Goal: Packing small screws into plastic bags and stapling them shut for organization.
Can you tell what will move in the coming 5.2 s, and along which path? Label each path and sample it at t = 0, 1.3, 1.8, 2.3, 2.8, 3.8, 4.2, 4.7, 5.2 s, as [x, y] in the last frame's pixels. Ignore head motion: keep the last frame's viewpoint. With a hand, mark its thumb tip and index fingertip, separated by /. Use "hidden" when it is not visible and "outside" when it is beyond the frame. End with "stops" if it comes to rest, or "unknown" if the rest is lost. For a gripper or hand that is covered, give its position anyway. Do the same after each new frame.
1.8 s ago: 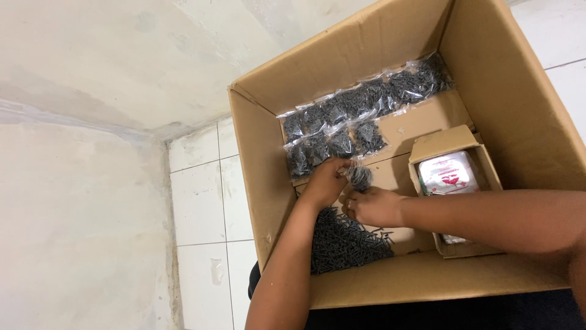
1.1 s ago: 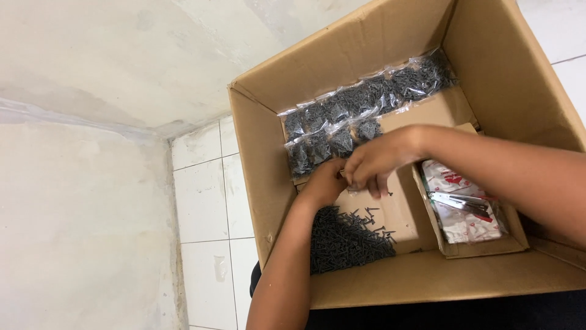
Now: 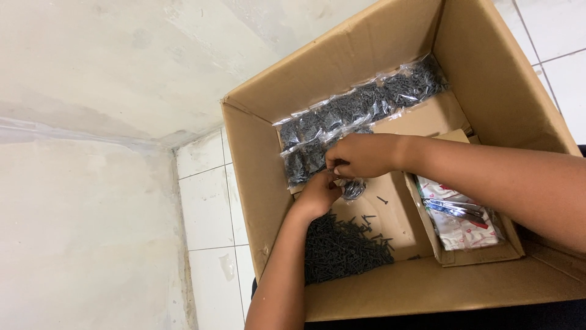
small clear plastic bag of black screws: [353, 189] [352, 188] [352, 188] [352, 188] [354, 189] [353, 188] [350, 190] [349, 187] [359, 200]
left hand: [338, 188]/[340, 175] [338, 189]/[351, 178] [340, 187]/[349, 177] [336, 189]/[348, 179] [338, 189]/[349, 180] [338, 188]/[347, 175] [338, 184]/[347, 175] [338, 180]/[342, 188] [340, 187]/[339, 189]
right hand: [339, 171]/[339, 173] [387, 182]/[387, 184] [336, 163]/[332, 158] [348, 158]/[348, 155] [358, 160]/[355, 150] [347, 173]/[358, 175] [352, 177]/[360, 179] [362, 187]/[366, 186] [373, 187]/[370, 183]

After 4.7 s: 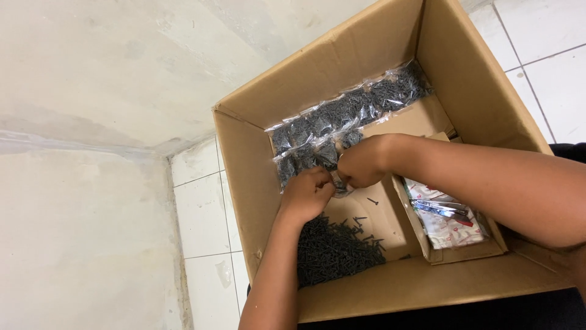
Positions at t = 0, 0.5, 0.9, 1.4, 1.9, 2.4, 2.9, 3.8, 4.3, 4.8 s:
small clear plastic bag of black screws: [342, 188] [352, 201] [347, 195] [352, 200] [351, 200] stops
left hand: [330, 181]/[335, 189] [333, 188]/[332, 190] [330, 182]/[330, 187] [344, 196]/[344, 183] [332, 192]/[336, 183] [331, 189]/[331, 186] [334, 188]/[334, 186] [329, 187]/[334, 183] stops
right hand: [354, 187]/[359, 186] [365, 187]/[362, 184] [349, 175]/[355, 174] [367, 194]/[358, 176] [356, 189]/[359, 184] [357, 181]/[353, 178] [358, 183]/[355, 182] [363, 177]/[351, 174] [360, 179]/[357, 181] [357, 186]/[357, 185]

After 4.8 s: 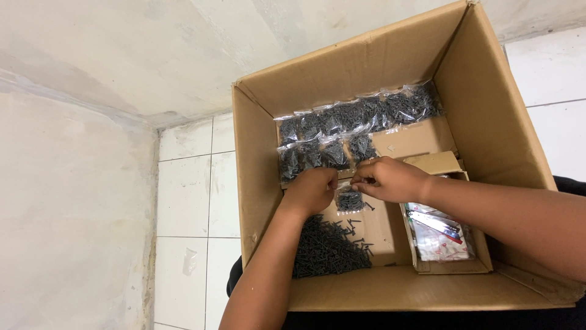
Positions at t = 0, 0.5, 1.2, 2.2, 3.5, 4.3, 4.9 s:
silver and red stapler: [436, 225] [436, 225] [436, 225] [436, 225] [436, 225] [426, 211] [417, 199]
left hand: [330, 190]/[334, 189] [331, 186]/[338, 185] [336, 190]/[344, 187] [340, 196]/[342, 194] stops
right hand: [359, 189]/[358, 189] [363, 192]/[362, 182] [361, 193]/[361, 188] [361, 192]/[360, 188] [406, 210]/[417, 207] [429, 227]/[425, 218] [400, 208]/[410, 203]

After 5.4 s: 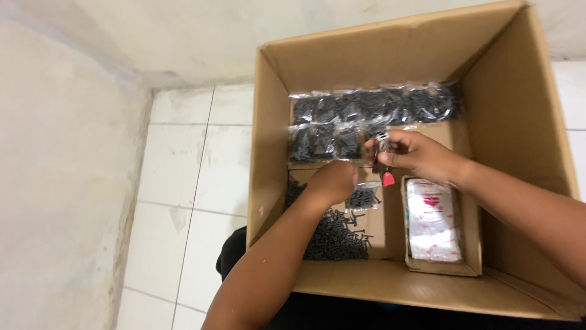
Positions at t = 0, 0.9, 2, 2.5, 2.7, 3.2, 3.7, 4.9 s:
silver and red stapler: [385, 159] [366, 175] [364, 174] [371, 172] [373, 172] [375, 169] [383, 141] [374, 172]
left hand: [349, 181]/[351, 186] [349, 182]/[349, 186] [356, 186]/[350, 189] [359, 186]/[353, 189] [362, 187]/[355, 190] [361, 190]/[358, 192] stops
right hand: [373, 157]/[369, 152] [362, 181]/[358, 163] [358, 182]/[358, 163] [362, 179]/[368, 163] [362, 179]/[370, 158] [364, 177]/[372, 158] [376, 155]/[376, 150] [386, 187]/[375, 167]

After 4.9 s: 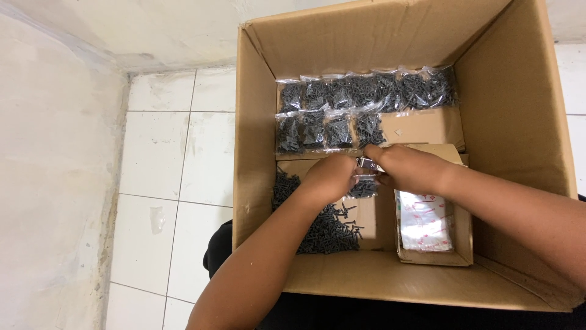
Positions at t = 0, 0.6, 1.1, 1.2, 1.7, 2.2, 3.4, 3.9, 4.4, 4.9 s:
small clear plastic bag of black screws: [363, 186] [363, 181] [361, 181] [361, 181] [361, 182] [360, 187] [365, 189] [365, 189] [365, 189] [361, 163]
silver and red stapler: [370, 165] [368, 161] [383, 146] [380, 146] [370, 156] [370, 158] [369, 161] [372, 156] [404, 184] [419, 218]
left hand: [353, 184]/[352, 183] [349, 171]/[346, 175] [349, 169]/[350, 173] [349, 170]/[348, 174] [349, 168]/[346, 174] [350, 170]/[344, 178] [356, 180]/[354, 175] [353, 179]/[354, 178] [352, 180]/[356, 179] [346, 149]/[351, 151]
right hand: [382, 179]/[370, 158] [379, 174]/[371, 156] [374, 151]/[367, 138] [373, 149]/[366, 136] [362, 161]/[358, 146] [363, 178]/[361, 149] [364, 173]/[369, 160] [367, 163]/[368, 149] [405, 200]/[399, 187] [395, 200]/[404, 192]

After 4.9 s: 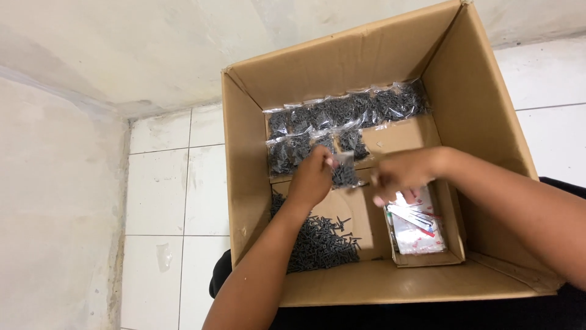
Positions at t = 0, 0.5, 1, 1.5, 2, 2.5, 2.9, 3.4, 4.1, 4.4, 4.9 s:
small clear plastic bag of black screws: [344, 172] [350, 167] [340, 150] [363, 118] [377, 132] [379, 140] [379, 138] [381, 142] stops
left hand: [327, 161]/[332, 163] [335, 148]/[327, 157] [348, 165]/[320, 126] [364, 129]/[346, 101] [379, 140]/[371, 118] [373, 135]/[375, 131] [369, 129]/[378, 127] [352, 187]/[354, 181] [353, 216]/[354, 219] [409, 235]/[393, 232] [401, 245]/[384, 233]
right hand: [380, 203]/[389, 195] [348, 172]/[357, 159] [353, 162]/[356, 149] [375, 131]/[379, 124] [387, 144]/[391, 134] [391, 145]/[389, 134] [395, 154]/[391, 142] [410, 213]/[406, 197] [408, 208]/[405, 200] [408, 208]/[402, 198] [401, 210]/[392, 195]

